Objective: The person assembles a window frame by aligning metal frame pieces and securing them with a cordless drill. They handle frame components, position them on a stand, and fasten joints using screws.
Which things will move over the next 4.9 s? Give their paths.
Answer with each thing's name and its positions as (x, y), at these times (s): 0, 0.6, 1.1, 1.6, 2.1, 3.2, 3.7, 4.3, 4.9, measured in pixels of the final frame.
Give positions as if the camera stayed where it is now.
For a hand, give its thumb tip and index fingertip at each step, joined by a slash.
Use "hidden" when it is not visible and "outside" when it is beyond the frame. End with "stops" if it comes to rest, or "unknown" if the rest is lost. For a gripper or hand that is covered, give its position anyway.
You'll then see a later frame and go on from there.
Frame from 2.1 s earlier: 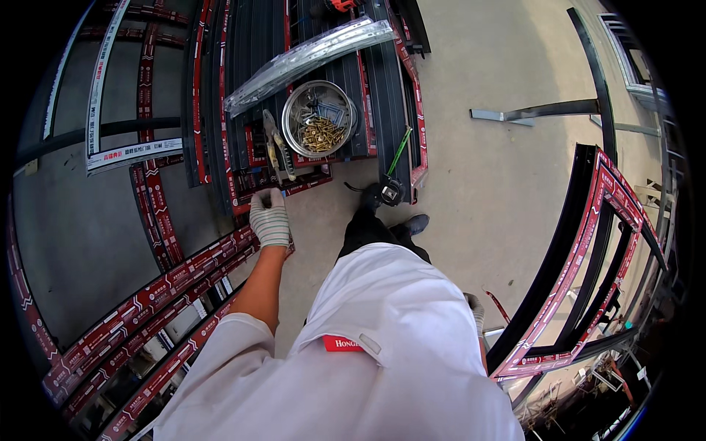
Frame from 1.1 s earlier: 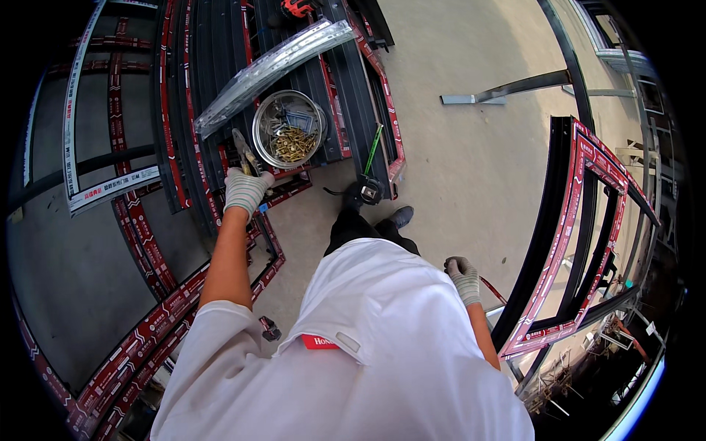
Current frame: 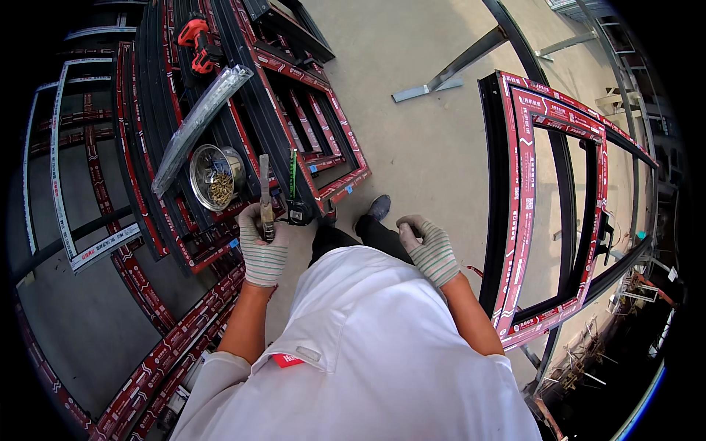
metal snips with yellow-black handles: (266, 201) (466, 201) (475, 155) (400, 50) (373, 4) outside outside outside outside
left hand: (274, 224)/(263, 206) (441, 222)/(446, 195) (465, 174)/(460, 148) (401, 62)/(399, 54) (374, 11)/(372, 8) outside outside outside outside
right hand: (404, 229)/(401, 225) (473, 207)/(460, 183) (487, 153)/(479, 142) (532, 115)/(557, 120) (540, 126)/(542, 150) (544, 139)/(533, 158) (511, 65)/(528, 77) outside/(401, 5) (210, 56)/(187, 70)

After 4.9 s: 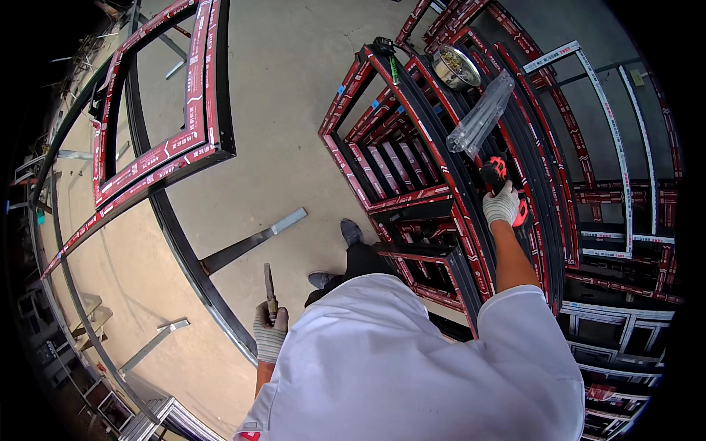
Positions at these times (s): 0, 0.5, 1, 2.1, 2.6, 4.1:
metal snips with yellow-black handles: (270, 295) (287, 274) (269, 280) (234, 240) (249, 213) (255, 207)
red and black cordless drill: (505, 190) (505, 186) (503, 231) (499, 190) (481, 190) (482, 188)
left hand: (282, 308)/(277, 305) (298, 293)/(289, 289) (279, 298)/(271, 288) (249, 255)/(244, 251) (259, 233)/(254, 229) (261, 225)/(257, 218)
right hand: (492, 193)/(510, 180) (502, 191)/(513, 181) (497, 214)/(506, 213) (486, 190)/(506, 185) (467, 199)/(491, 189) (468, 203)/(492, 192)

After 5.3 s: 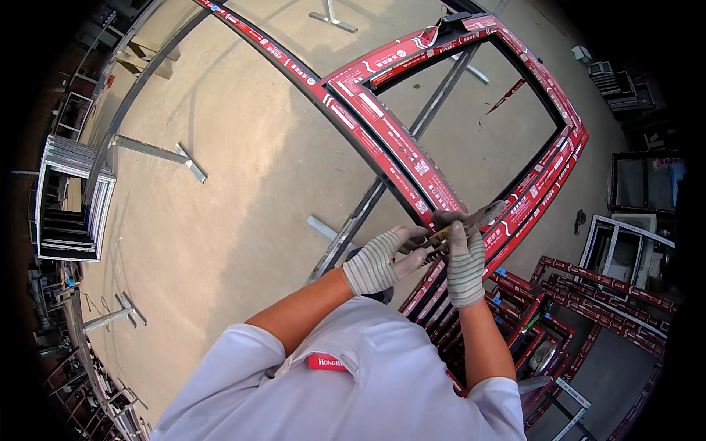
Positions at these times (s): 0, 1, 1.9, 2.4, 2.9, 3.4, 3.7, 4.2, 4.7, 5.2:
metal snips with yellow-black handles: (458, 228) (406, 107) (425, 109) (477, 119) (506, 124) (509, 163) (511, 258) (490, 262) stops
hinged window sash with red tape: (463, 121) (472, 120) (434, 135) (465, 145) (477, 130) (452, 113) (446, 111) (442, 116) (467, 119) (488, 143)
left hand: (420, 256)/(421, 232) (358, 120)/(329, 114) (351, 113)/(331, 107) (343, 113)/(332, 110) (344, 106)/(324, 103) (373, 21)/(409, 24) (380, 9)/(420, 15) outside/(400, 5) outside outside
right hand: (453, 221)/(446, 214) (389, 97)/(395, 106) (408, 50)/(398, 58) (470, 17)/(451, 18) (487, 17)/(458, 20) (516, 91)/(497, 91) (501, 259)/(506, 267) (482, 263)/(484, 269) stops

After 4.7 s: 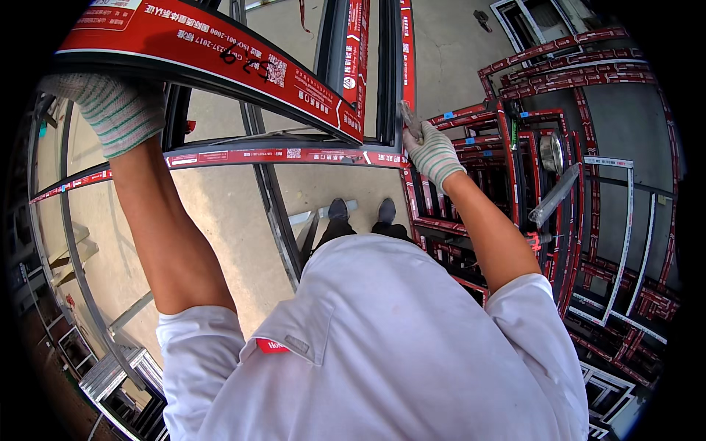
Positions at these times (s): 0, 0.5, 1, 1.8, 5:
metal snips with yellow-black handles: (410, 122) (408, 121) (408, 122) (372, 139) (355, 129)
hinged window sash with red tape: (248, 55) (284, 50) (288, 53) (288, 64) (291, 61)
right hand: (404, 133)/(414, 134) (403, 132)/(412, 133) (404, 131)/(413, 132) (380, 148)/(388, 131) (386, 126)/(364, 119)

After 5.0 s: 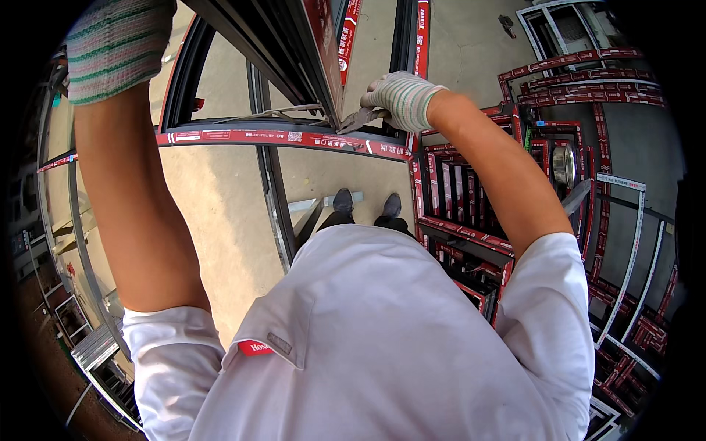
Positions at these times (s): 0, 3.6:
right hand: (393, 117)/(372, 109) (374, 112)/(355, 96)

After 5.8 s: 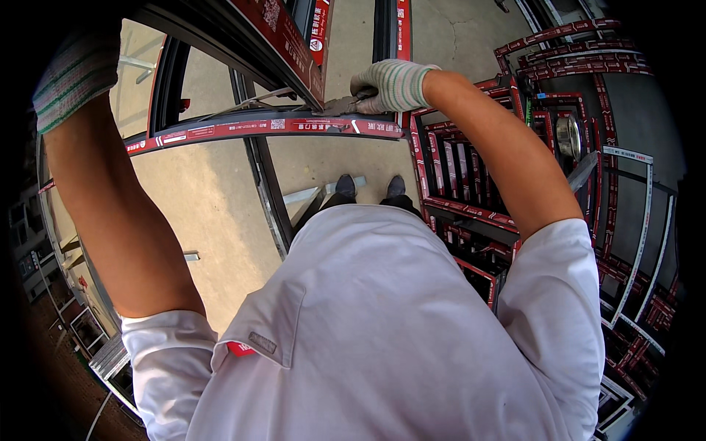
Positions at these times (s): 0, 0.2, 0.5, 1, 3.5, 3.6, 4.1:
hinged window sash with red tape: hidden hidden hidden (162, 81) hidden (223, 5) outside
right hand: (363, 108)/(361, 93) (363, 108)/(362, 93) (364, 108)/(361, 90) (364, 108)/(363, 96) (532, 248)/(550, 249) (530, 247)/(549, 246) (536, 244)/(554, 243)

